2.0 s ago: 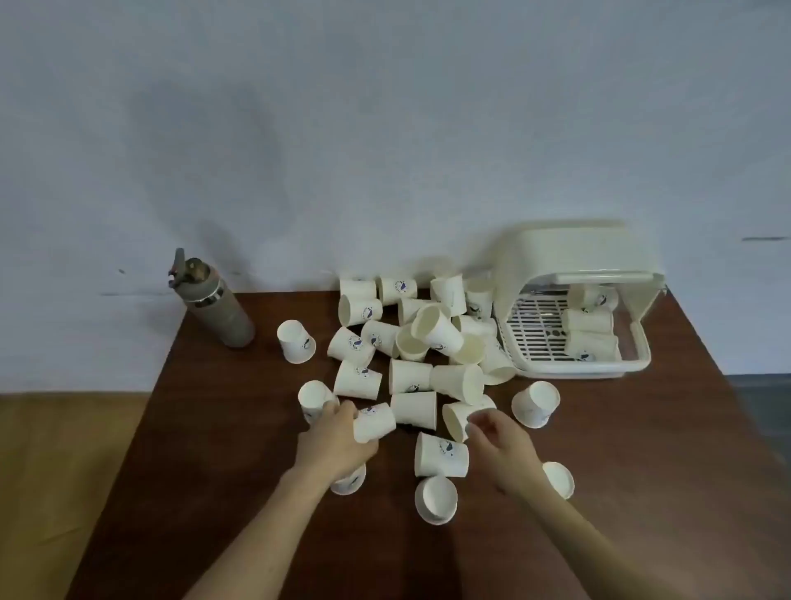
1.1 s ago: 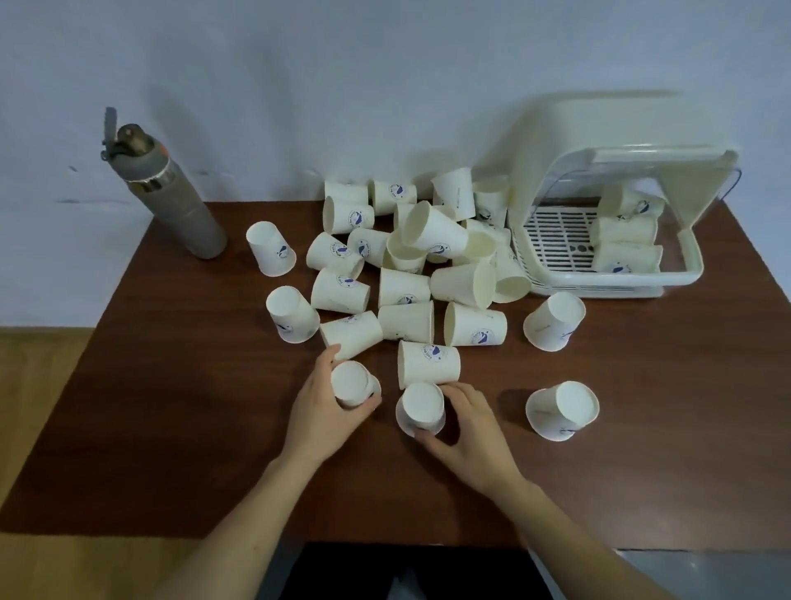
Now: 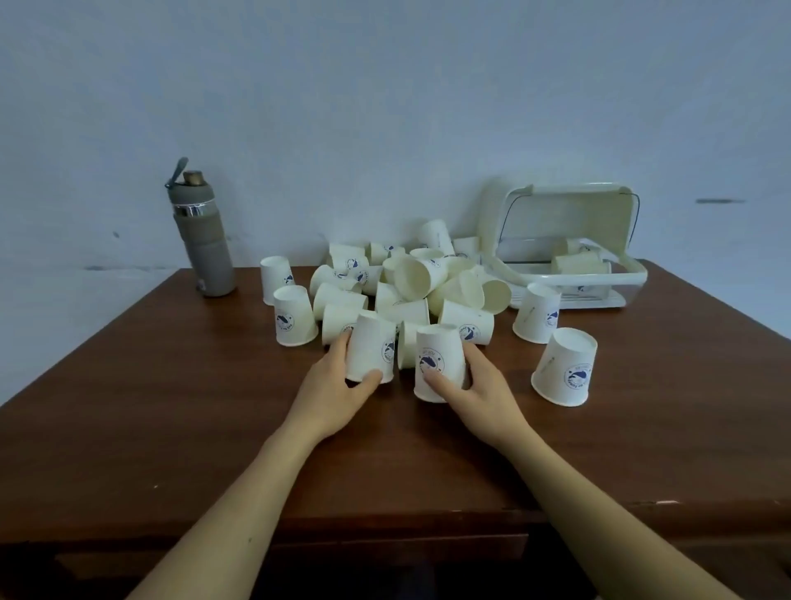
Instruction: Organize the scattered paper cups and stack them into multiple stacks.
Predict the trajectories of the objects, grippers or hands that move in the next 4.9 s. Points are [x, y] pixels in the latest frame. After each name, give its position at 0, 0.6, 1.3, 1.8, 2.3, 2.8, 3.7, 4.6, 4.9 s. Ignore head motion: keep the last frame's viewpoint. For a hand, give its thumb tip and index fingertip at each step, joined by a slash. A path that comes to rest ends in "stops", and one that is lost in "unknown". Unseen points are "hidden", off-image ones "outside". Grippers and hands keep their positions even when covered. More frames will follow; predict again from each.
white paper cup with blue logo: [372, 348] [367, 350] [366, 339] [369, 346] [356, 336] [369, 343] [362, 345] stops
white paper cup with blue logo: [439, 362] [454, 354] [457, 329] [459, 336] [435, 361] [434, 357] [412, 360] stops
white paper cup with blue logo: [408, 345] [408, 345] [408, 345] [408, 345] [408, 345] [408, 345] [408, 345] [426, 328] [442, 319]
white paper cup with blue logo: [340, 324] [340, 324] [340, 324] [340, 324] [340, 324] [340, 324] [340, 324] [348, 316] [351, 307]
left hand: [379, 371]/[355, 329] [355, 352]/[335, 333] [368, 330]/[363, 319] [388, 357]/[378, 326] [374, 336]/[364, 316] [387, 356]/[375, 321] [324, 260]/[341, 270] [331, 313]/[327, 324] [332, 311]/[332, 319]
right hand: [426, 370]/[434, 353] [442, 354]/[458, 340] [464, 314]/[456, 314] [492, 304]/[454, 320] [442, 344]/[430, 345] [425, 378]/[435, 321] [441, 302]/[433, 278] [424, 352]/[427, 298] [436, 336]/[448, 281]

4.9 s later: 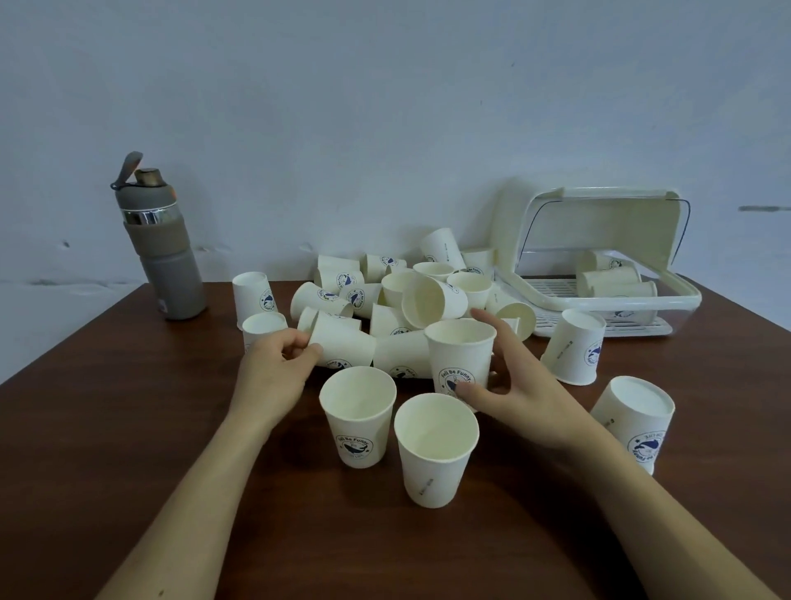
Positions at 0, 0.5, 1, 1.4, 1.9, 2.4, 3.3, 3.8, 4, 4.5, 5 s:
white paper cup with blue logo: [460, 362] [408, 380] [399, 383] [411, 387] [462, 330] [472, 349] [472, 407] [482, 413] stops
white paper cup with blue logo: [341, 343] [344, 335] [348, 334] [351, 338] [347, 337] [348, 337] [348, 337] [347, 319] [353, 321] [356, 342] [376, 363]
left hand: [317, 347]/[317, 357] [321, 343]/[322, 343] [332, 349]/[333, 349] [329, 349]/[332, 350] [325, 347]/[328, 349] [326, 349]/[330, 350] [326, 347]/[329, 349] [320, 322]/[322, 332] [333, 320]/[323, 335] [348, 341]/[331, 353] [361, 339]/[372, 342]
right hand: [454, 387]/[468, 311] [449, 407]/[446, 340] [422, 412]/[422, 362] [422, 416]/[413, 377] [479, 348]/[458, 331] [490, 324]/[457, 337] [459, 390]/[442, 338] [496, 330]/[453, 371] [517, 311]/[466, 350] [483, 369]/[492, 333] [481, 381]/[501, 338]

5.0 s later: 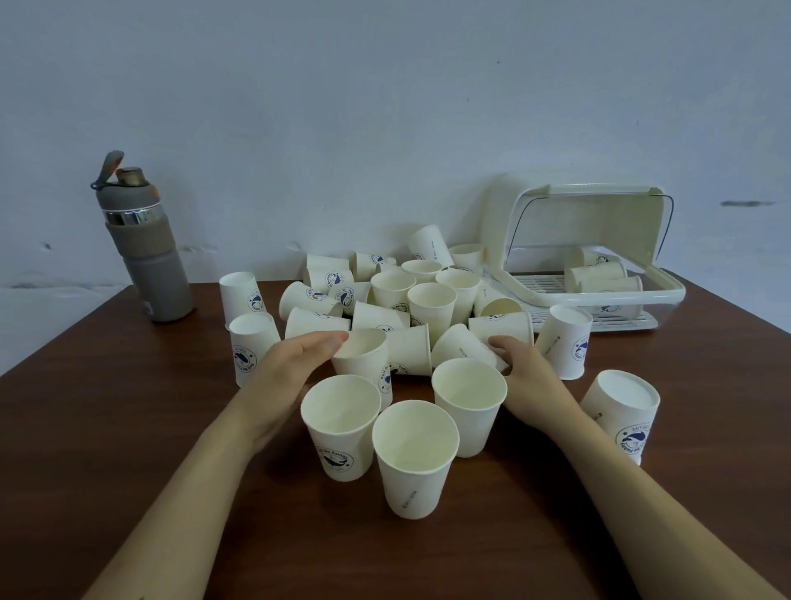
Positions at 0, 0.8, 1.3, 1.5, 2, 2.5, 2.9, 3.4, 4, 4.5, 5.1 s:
white paper cup with blue logo: [365, 361] [391, 381] stops
white paper cup with blue logo: [467, 348] [476, 336] [485, 330] [500, 320] [522, 299] [493, 322] [475, 355] [471, 386] stops
white paper cup with blue logo: [255, 345] [255, 345] [260, 342] [268, 344] [296, 298] [325, 299] [312, 305] [328, 308] [372, 331] [397, 366] [397, 366]
left hand: [350, 338]/[360, 341] [320, 317]/[341, 330] [288, 351]/[266, 321] [282, 344]/[259, 332] [290, 319]/[271, 285] [300, 318]/[296, 311] [314, 333]/[322, 295] [349, 351]/[350, 312] [381, 368]/[383, 329] [306, 327]/[302, 315] [316, 346]/[284, 316]
right hand: [471, 378]/[490, 334] [470, 350]/[495, 326] [475, 349]/[505, 308] [485, 340]/[517, 290] [493, 333]/[543, 264] [497, 338]/[506, 282] [484, 352]/[475, 299] [512, 315]/[473, 309] [513, 309]/[475, 306] [524, 307]/[499, 298] [519, 348]/[513, 321]

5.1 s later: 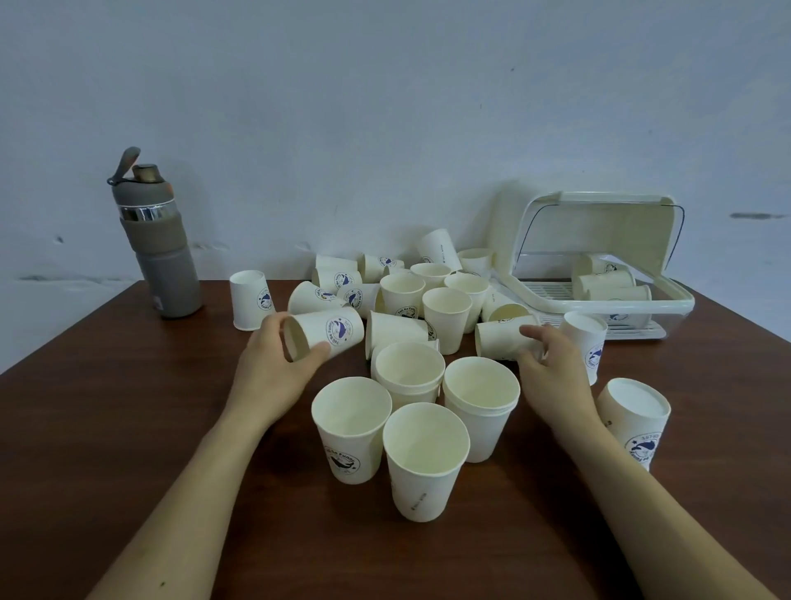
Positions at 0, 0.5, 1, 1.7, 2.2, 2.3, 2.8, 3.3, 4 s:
white paper cup with blue logo: [323, 333] [314, 320] [339, 366] [350, 407] stops
white paper cup with blue logo: [507, 338] [505, 347] [512, 326] [469, 308] [439, 408] [427, 438] stops
white paper cup with blue logo: [585, 344] [585, 344] [585, 344] [585, 344] [585, 344] [585, 344] [585, 344] [568, 328] [545, 333]
left hand: [325, 345]/[294, 315] [292, 286]/[311, 293] [334, 342]/[351, 301] [320, 317]/[341, 342] [328, 319]/[347, 347] stops
right hand: [528, 354]/[521, 327] [523, 349]/[518, 325] [541, 335]/[549, 297] [524, 316]/[509, 306] [491, 367]/[465, 376] [502, 357]/[472, 364] [531, 342]/[532, 307] [546, 342]/[564, 302] [518, 342]/[540, 320]

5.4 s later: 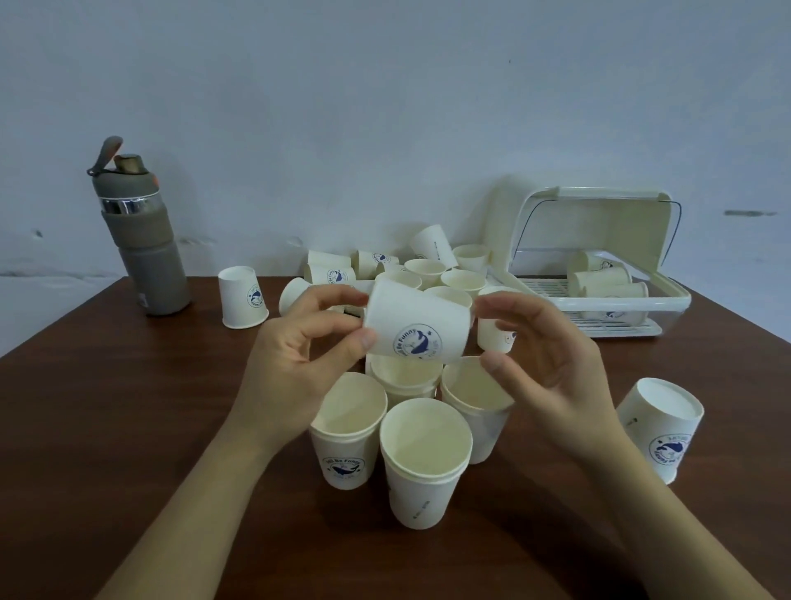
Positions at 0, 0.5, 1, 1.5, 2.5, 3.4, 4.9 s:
white paper cup with blue logo: [417, 325] [367, 346] [343, 317] [353, 319] [327, 356] [348, 348] [348, 348]
white paper cup with blue logo: [660, 427] [639, 453] [581, 416] [532, 288] [499, 330] [481, 334] [481, 334]
left hand: [374, 336]/[379, 338] [360, 328]/[365, 315] [335, 315]/[336, 310] [328, 311]/[336, 315] [326, 350]/[319, 340] [325, 322]/[343, 337] [389, 283]/[383, 314]
right hand: [480, 349]/[486, 300] [575, 414]/[611, 391] [551, 408]/[575, 360] [552, 268]/[548, 287] [485, 362]/[476, 338] [510, 319]/[471, 334] [461, 311]/[462, 314]

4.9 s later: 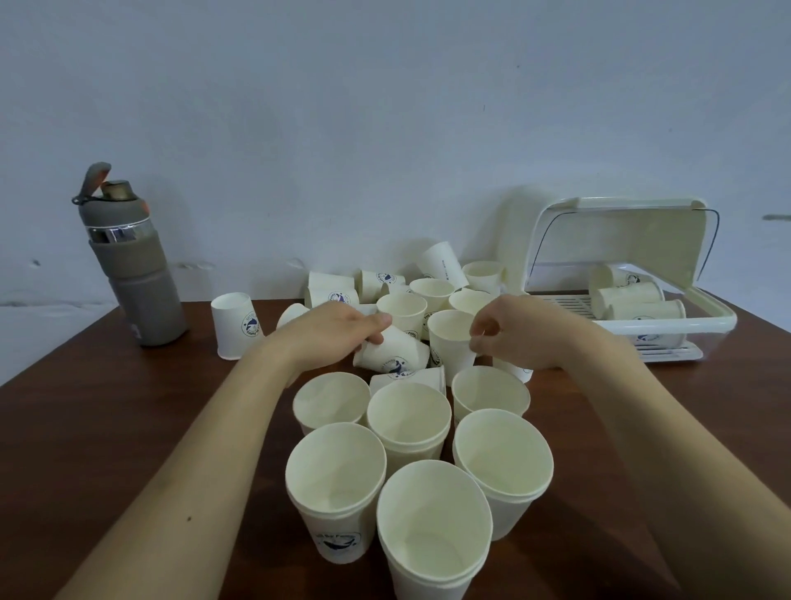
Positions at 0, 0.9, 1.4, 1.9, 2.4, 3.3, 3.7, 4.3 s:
white paper cup with blue logo: [392, 351] [348, 316] [336, 382] [331, 395] stops
white paper cup with blue logo: [452, 340] [449, 283] [461, 285] [490, 354] [486, 356] [486, 386] stops
white paper cup with blue logo: [410, 377] [410, 377] [410, 377] [410, 377] [410, 377] [414, 371] [418, 319] [404, 270]
left hand: [390, 312]/[384, 345] [371, 281]/[365, 285] [370, 353]/[360, 364] [387, 330]/[358, 356] [390, 328]/[367, 350] [377, 308]/[369, 330] [398, 308]/[391, 272] [410, 285]/[391, 222]
right hand: [472, 341]/[473, 343] [457, 276]/[483, 280] [462, 257]/[504, 277] [477, 329]/[516, 326] [483, 349]/[521, 342] [445, 285]/[429, 356] [486, 224]/[435, 283] [509, 268]/[510, 272]

